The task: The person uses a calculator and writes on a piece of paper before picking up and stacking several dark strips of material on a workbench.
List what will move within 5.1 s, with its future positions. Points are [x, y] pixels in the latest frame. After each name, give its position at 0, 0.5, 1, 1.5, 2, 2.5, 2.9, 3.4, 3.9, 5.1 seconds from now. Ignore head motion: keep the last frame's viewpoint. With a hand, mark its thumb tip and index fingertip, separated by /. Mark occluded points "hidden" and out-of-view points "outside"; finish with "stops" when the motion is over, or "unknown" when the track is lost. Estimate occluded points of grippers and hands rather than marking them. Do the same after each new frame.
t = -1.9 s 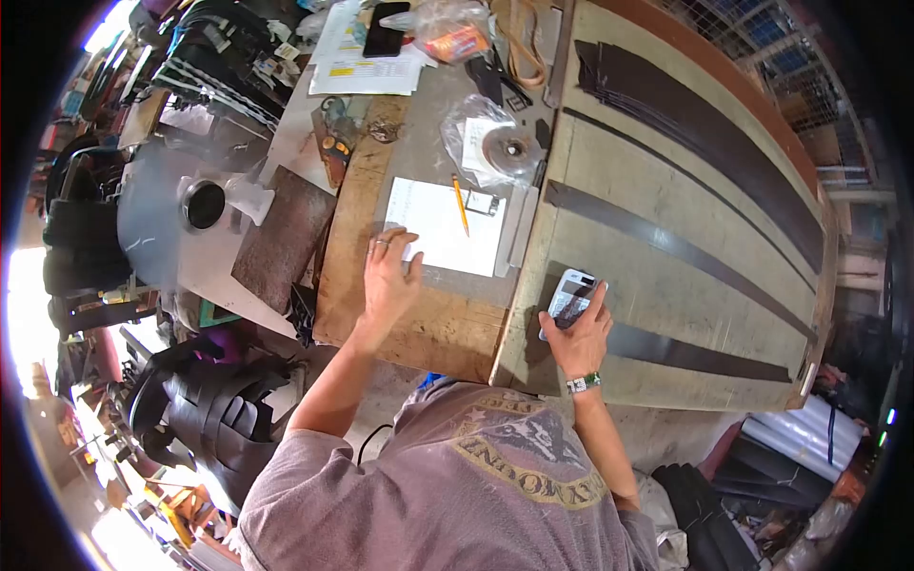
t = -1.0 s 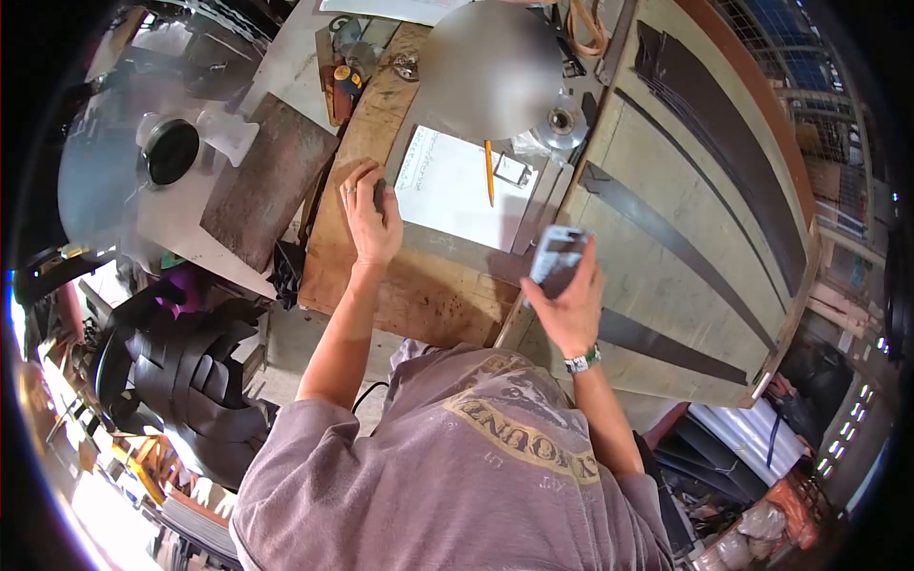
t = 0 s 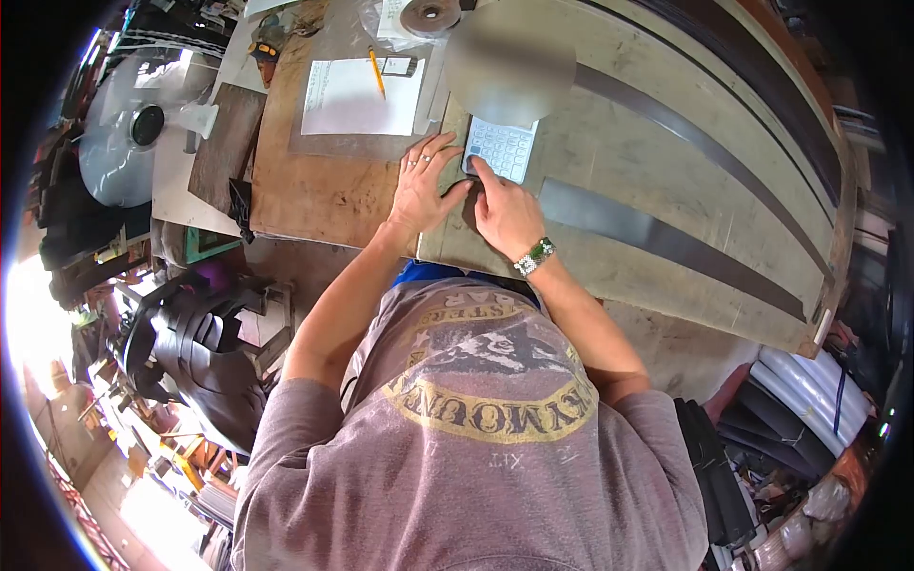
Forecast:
left hand: [465, 186]/[459, 148] [448, 193]/[448, 157] [330, 101]/[317, 80] [337, 92]/[323, 68] [343, 91]/[329, 67] stops
right hand: [484, 197]/[476, 159] [478, 184]/[521, 152] [476, 169]/[539, 135] [477, 167]/[540, 136] [507, 203]/[521, 169] [499, 199]/[507, 160] [499, 197]/[507, 158] [515, 193]/[526, 155] [527, 206]/[536, 166] [499, 202]/[509, 163]

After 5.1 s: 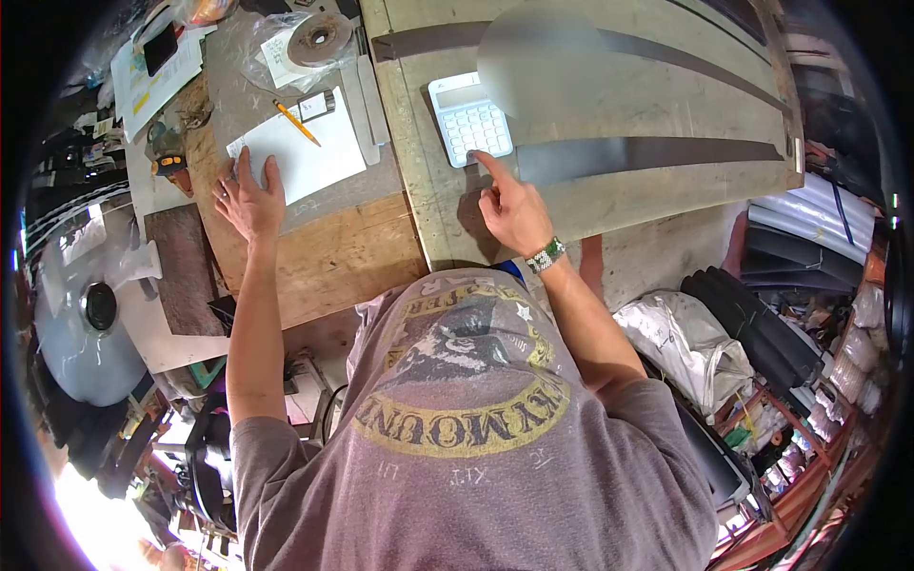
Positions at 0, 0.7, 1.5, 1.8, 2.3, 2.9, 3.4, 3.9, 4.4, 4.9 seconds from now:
right hand: [488, 194]/[479, 152] [490, 178]/[480, 134] [515, 200]/[511, 162] [518, 212]/[515, 175] [496, 207]/[499, 169] [479, 190]/[473, 145] [489, 174]/[483, 137] [513, 180]/[508, 145] [518, 200]/[509, 163] [517, 193]/[508, 156]

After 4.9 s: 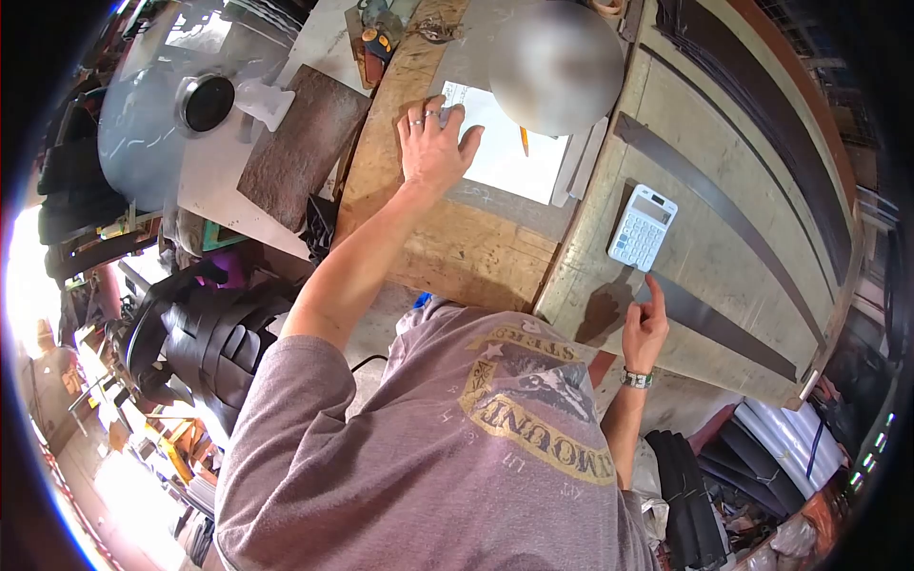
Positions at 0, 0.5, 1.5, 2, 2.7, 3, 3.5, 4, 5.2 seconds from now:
right hand: [636, 307]/[648, 277] [632, 301]/[646, 272] [630, 280]/[642, 250] [641, 292]/[656, 264] [637, 329]/[653, 299] [639, 327]/[654, 297] [627, 303]/[643, 272] [621, 286]/[633, 253] [628, 313]/[643, 285]

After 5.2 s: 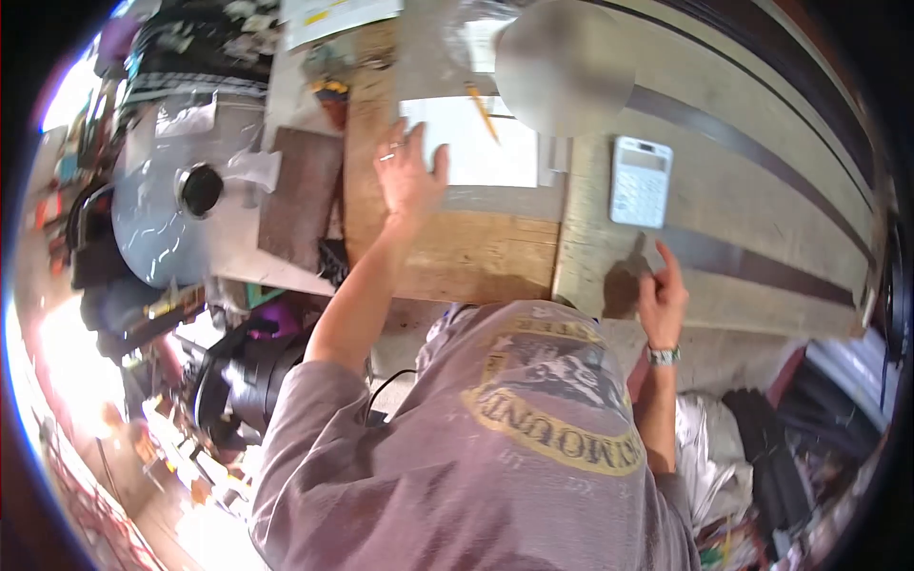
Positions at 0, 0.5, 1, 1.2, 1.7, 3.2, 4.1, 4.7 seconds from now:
right hand: [649, 275]/[658, 242] [653, 277]/[660, 243] [635, 261]/[645, 232] [634, 257]/[645, 222] [641, 249]/[646, 210] [649, 263]/[654, 227] stops

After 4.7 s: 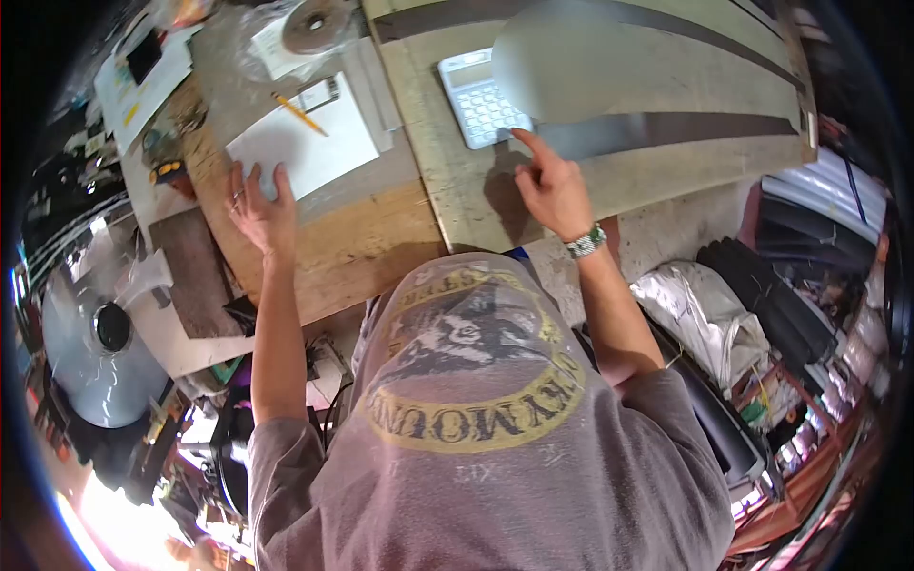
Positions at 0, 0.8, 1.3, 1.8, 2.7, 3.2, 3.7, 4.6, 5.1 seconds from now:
right hand: [524, 171]/[518, 133] [502, 167]/[488, 131] [514, 158]/[505, 118] [536, 158]/[528, 119] [531, 180]/[519, 142] [526, 181]/[514, 144] [521, 179]/[512, 141] [503, 157]/[487, 117] [529, 157]/[522, 116]

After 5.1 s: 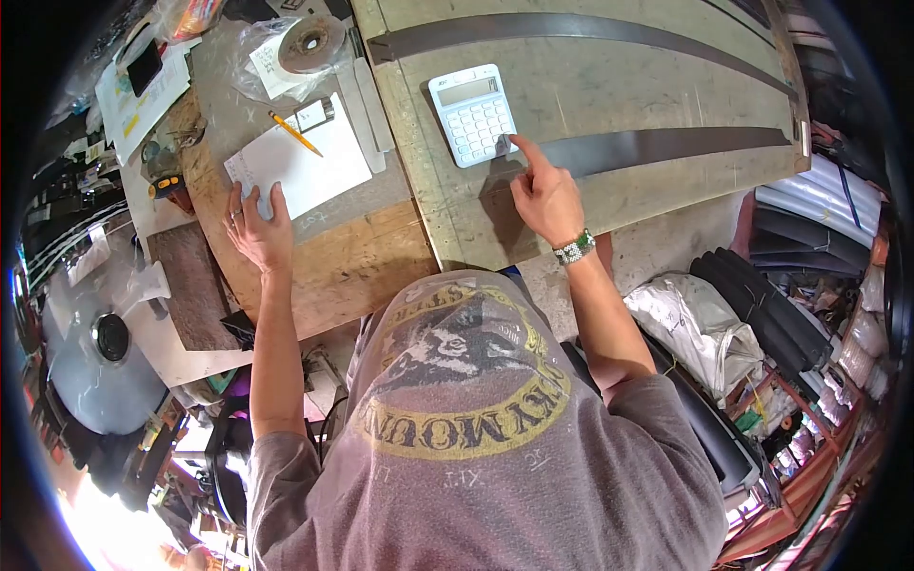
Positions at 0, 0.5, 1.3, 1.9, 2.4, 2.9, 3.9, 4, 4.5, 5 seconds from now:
right hand: [520, 179]/[513, 138] [519, 189]/[517, 152] [529, 212]/[517, 172] [497, 191]/[486, 150] [495, 183]/[479, 145] [519, 179]/[509, 140] [517, 211]/[506, 174] [516, 209]/[505, 173] [511, 206]/[499, 168] [504, 196]/[494, 158]

